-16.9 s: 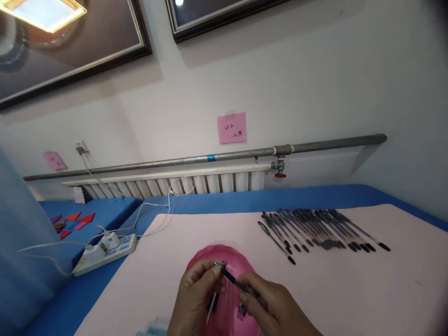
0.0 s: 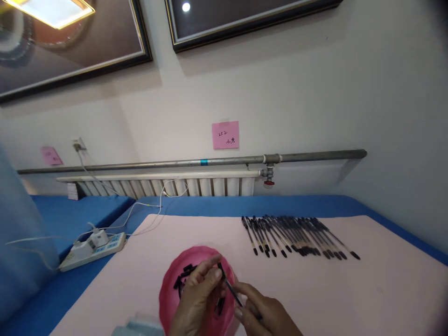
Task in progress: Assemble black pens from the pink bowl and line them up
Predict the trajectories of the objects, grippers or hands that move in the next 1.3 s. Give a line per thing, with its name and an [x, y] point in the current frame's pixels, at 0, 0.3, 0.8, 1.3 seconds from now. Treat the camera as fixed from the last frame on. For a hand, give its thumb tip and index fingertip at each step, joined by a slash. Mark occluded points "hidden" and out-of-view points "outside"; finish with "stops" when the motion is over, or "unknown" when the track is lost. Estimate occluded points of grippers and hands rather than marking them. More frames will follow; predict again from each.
black pen with clear barrel: [234, 294] [236, 289] [242, 291] [252, 277]
black rubber pen grip: [221, 270] [221, 268] [232, 278] [244, 267]
left hand: [222, 268]/[219, 261] [224, 269]/[219, 264] [235, 278]/[231, 276] [189, 257]/[192, 259]
right hand: [235, 303]/[226, 289] [238, 296]/[230, 278] [242, 292]/[234, 273] [249, 277]/[243, 268]

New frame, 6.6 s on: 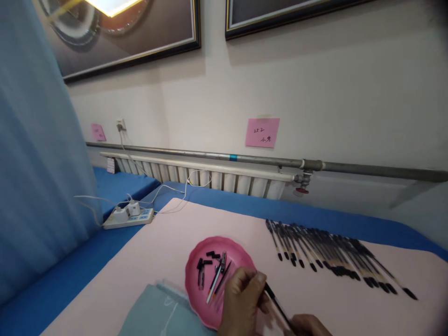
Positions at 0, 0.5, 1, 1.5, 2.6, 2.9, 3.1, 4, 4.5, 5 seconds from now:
black pen with clear barrel: [281, 313] [280, 309] [290, 304] [298, 299] [302, 300] [304, 301] [304, 301] [302, 302] stops
black rubber pen grip: [270, 292] [277, 286] [284, 280] [290, 275] [294, 273] [296, 272] [297, 273] [294, 273] stops
left hand: [263, 269]/[262, 282] [257, 265]/[255, 273] [214, 270]/[218, 276] [205, 262]/[207, 267] [200, 251]/[204, 251] [202, 250]/[207, 250] [197, 245]/[201, 244] [211, 253]/[217, 254] [206, 254]/[211, 252] [217, 262]/[222, 264]

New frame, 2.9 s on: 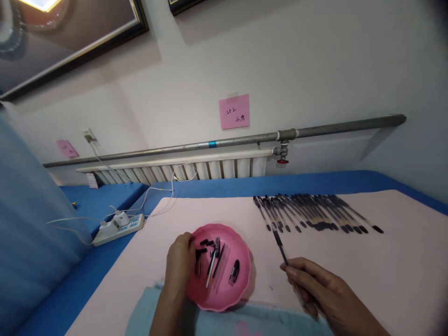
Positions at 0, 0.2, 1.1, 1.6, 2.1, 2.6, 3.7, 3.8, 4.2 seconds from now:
left hand: [194, 241]/[199, 240] [188, 238]/[193, 236] [202, 242]/[209, 241] [198, 244]/[204, 240] [210, 248]/[217, 249] [196, 242]/[202, 238] [201, 249]/[206, 247] [207, 257]/[212, 256] [213, 263]/[215, 267]
right hand: [284, 264]/[284, 274] [284, 264]/[282, 274] [283, 265]/[283, 275] [283, 266]/[281, 274] [283, 267]/[281, 274] [283, 267]/[281, 275] [286, 261]/[282, 262] stops

